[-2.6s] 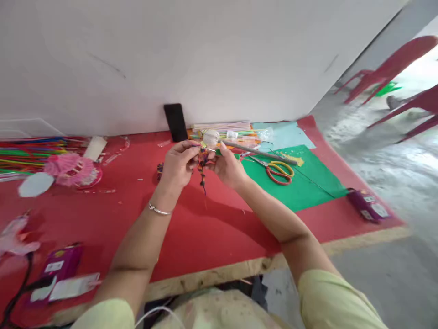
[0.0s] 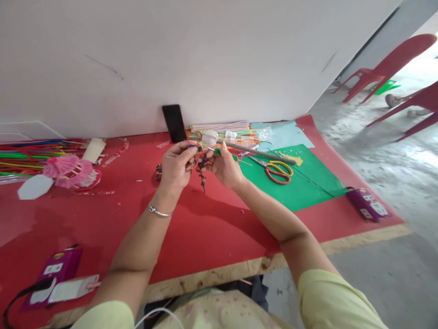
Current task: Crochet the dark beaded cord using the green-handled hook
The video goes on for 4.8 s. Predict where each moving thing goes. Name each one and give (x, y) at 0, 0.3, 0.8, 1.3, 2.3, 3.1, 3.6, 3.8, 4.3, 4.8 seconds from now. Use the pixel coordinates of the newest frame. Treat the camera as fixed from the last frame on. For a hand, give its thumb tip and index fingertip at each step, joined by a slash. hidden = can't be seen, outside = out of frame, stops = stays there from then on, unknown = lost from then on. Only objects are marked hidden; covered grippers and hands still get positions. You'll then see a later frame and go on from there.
green-handled crochet hook: (218, 153) (217, 153) (220, 154) (219, 153) (222, 163) (230, 160) (233, 161) (226, 155) (226, 159) (222, 155)
left hand: (199, 149)/(196, 145) (198, 148)/(194, 145) (200, 148)/(196, 145) (200, 150)/(196, 146) (206, 153)/(202, 144) (199, 162)/(204, 153) (198, 164)/(203, 158) (204, 155)/(203, 149) (205, 151)/(198, 141) (206, 160)/(207, 152)
right hand: (220, 137)/(210, 157) (218, 138)/(210, 154) (219, 138)/(210, 156) (221, 137)/(210, 156) (214, 155)/(207, 160) (216, 167)/(207, 162) (219, 168)/(214, 170) (221, 146)/(208, 161) (215, 151)/(205, 159) (218, 142)/(214, 163)

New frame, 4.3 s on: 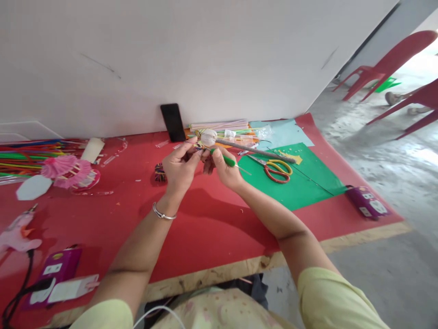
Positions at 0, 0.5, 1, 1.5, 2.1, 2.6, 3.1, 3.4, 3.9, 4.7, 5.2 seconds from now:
green-handled crochet hook: (224, 158) (220, 154) (234, 152) (224, 164) (219, 166) (221, 171) (231, 158) (220, 158) (218, 155) (218, 163) (205, 163)
dark beaded cord: (206, 162) (205, 169) (215, 175) (207, 161) (206, 167) (199, 167) (201, 182) (199, 179) (194, 168) (184, 174) (177, 193)
left hand: (203, 150)/(196, 140) (205, 159)/(205, 152) (206, 163)/(207, 158) (201, 158)/(202, 148) (201, 150)/(198, 143) (195, 163)/(198, 155) (195, 165)/(198, 158) (200, 163)/(202, 155) (197, 156)/(198, 140) (186, 152)/(183, 125) (187, 164)/(181, 128)
right hand: (214, 150)/(204, 159) (216, 141)/(212, 162) (216, 150)/(215, 166) (210, 156)/(208, 161) (206, 159)/(205, 162) (204, 170)/(198, 163) (212, 158)/(209, 170) (213, 149)/(208, 168) (214, 144)/(203, 161) (202, 147)/(192, 163) (206, 139)/(197, 169)

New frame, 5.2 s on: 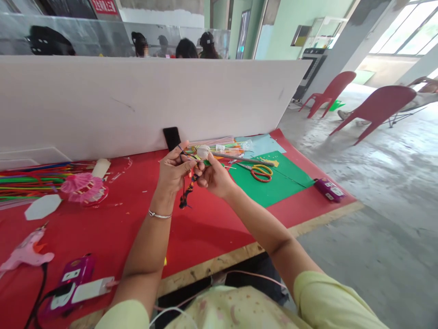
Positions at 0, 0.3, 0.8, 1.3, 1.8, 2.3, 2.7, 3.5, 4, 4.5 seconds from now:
green-handled crochet hook: (207, 164) (209, 167) (208, 172) (203, 166) (213, 168) (218, 171) (221, 171) (209, 170) (220, 168) (221, 170)
dark beaded cord: (189, 186) (189, 184) (192, 175) (187, 171) (193, 177) (193, 182) (190, 184) (190, 176) (195, 178) (192, 184)
left hand: (196, 163)/(189, 142) (191, 162)/(187, 141) (192, 157)/(184, 141) (186, 159)/(185, 143) (190, 163)/(186, 143) (192, 166)/(193, 149) (193, 170)/(197, 154) (191, 159)/(185, 141) (196, 162)/(197, 149) (196, 168)/(196, 150)
right hand: (207, 147)/(202, 168) (205, 150)/(197, 169) (201, 159)/(194, 166) (208, 150)/(193, 167) (209, 162)/(197, 169) (209, 172)/(200, 175) (213, 168)/(206, 179) (215, 158)/(194, 167) (218, 163)/(204, 171) (214, 171)/(203, 172)

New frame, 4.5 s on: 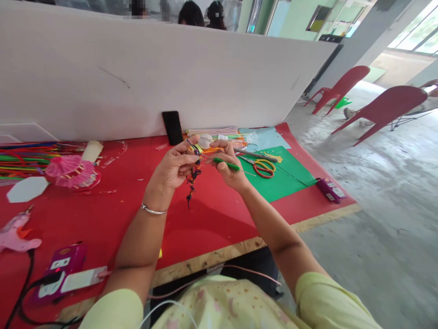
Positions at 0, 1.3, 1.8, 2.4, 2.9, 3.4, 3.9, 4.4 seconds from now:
green-handled crochet hook: (227, 164) (222, 160) (221, 166) (213, 156) (211, 156) (218, 158) (226, 157) (211, 176)
dark beaded cord: (193, 177) (198, 160) (200, 168) (192, 175) (191, 174) (199, 177) (205, 174) (192, 170)
left hand: (199, 160)/(199, 140) (200, 153)/(194, 139) (203, 154)/(197, 145) (194, 160)/(196, 146) (194, 160)/(194, 144) (197, 164)/(198, 151) (196, 160)/(196, 150) (191, 161)/(194, 147)
right hand: (219, 166)/(206, 165) (220, 149)/(201, 160) (211, 151)/(201, 159) (214, 137)/(206, 161) (213, 139)/(201, 163) (208, 148)/(208, 165) (208, 149)/(207, 166) (193, 173)/(193, 163)

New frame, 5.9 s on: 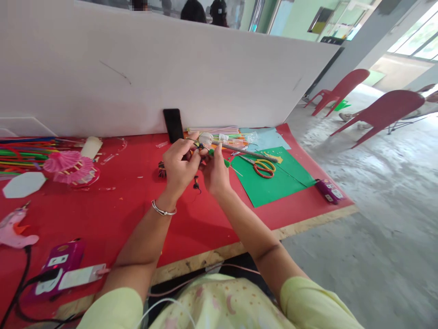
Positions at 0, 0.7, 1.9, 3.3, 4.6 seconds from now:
green-handled crochet hook: (218, 158) (219, 158) (222, 160) (227, 170) (224, 163)
dark beaded cord: (198, 170) (207, 176) (212, 176) (202, 173) (201, 162)
left hand: (199, 152)/(200, 136) (201, 152)/(195, 127) (196, 158)/(198, 133) (197, 157)/(196, 136) (199, 157)/(203, 141)
right hand: (220, 144)/(197, 152) (219, 144)/(200, 158) (220, 151)/(206, 164) (211, 174)/(203, 163) (223, 153)/(206, 162)

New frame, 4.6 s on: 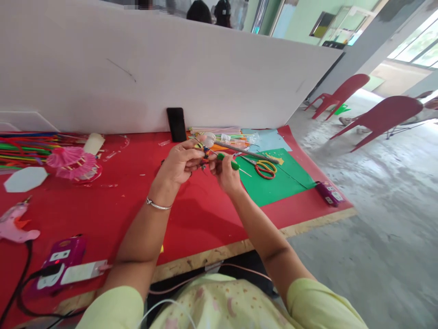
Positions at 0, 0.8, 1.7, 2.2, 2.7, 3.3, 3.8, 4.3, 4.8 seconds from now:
green-handled crochet hook: (228, 162) (234, 172) (231, 176) (234, 176) (232, 179) (238, 181) (247, 172) (241, 166) (236, 161)
dark beaded cord: (205, 161) (196, 170) (204, 172) (210, 168) (203, 173) (204, 173) (202, 178) (208, 166) (203, 167)
left hand: (204, 156)/(207, 140) (203, 162)/(210, 148) (207, 161)/(212, 144) (211, 158)/(212, 144) (209, 159)/(212, 147) (209, 163)/(212, 152) (208, 168)/(216, 157) (210, 152)/(205, 136) (204, 149)/(200, 136)
right hand: (228, 152)/(209, 161) (218, 176)/(213, 167) (216, 176)/(213, 163) (218, 177)/(214, 163) (215, 178)/(213, 164) (219, 180)/(216, 170) (230, 173)/(224, 179) unknown

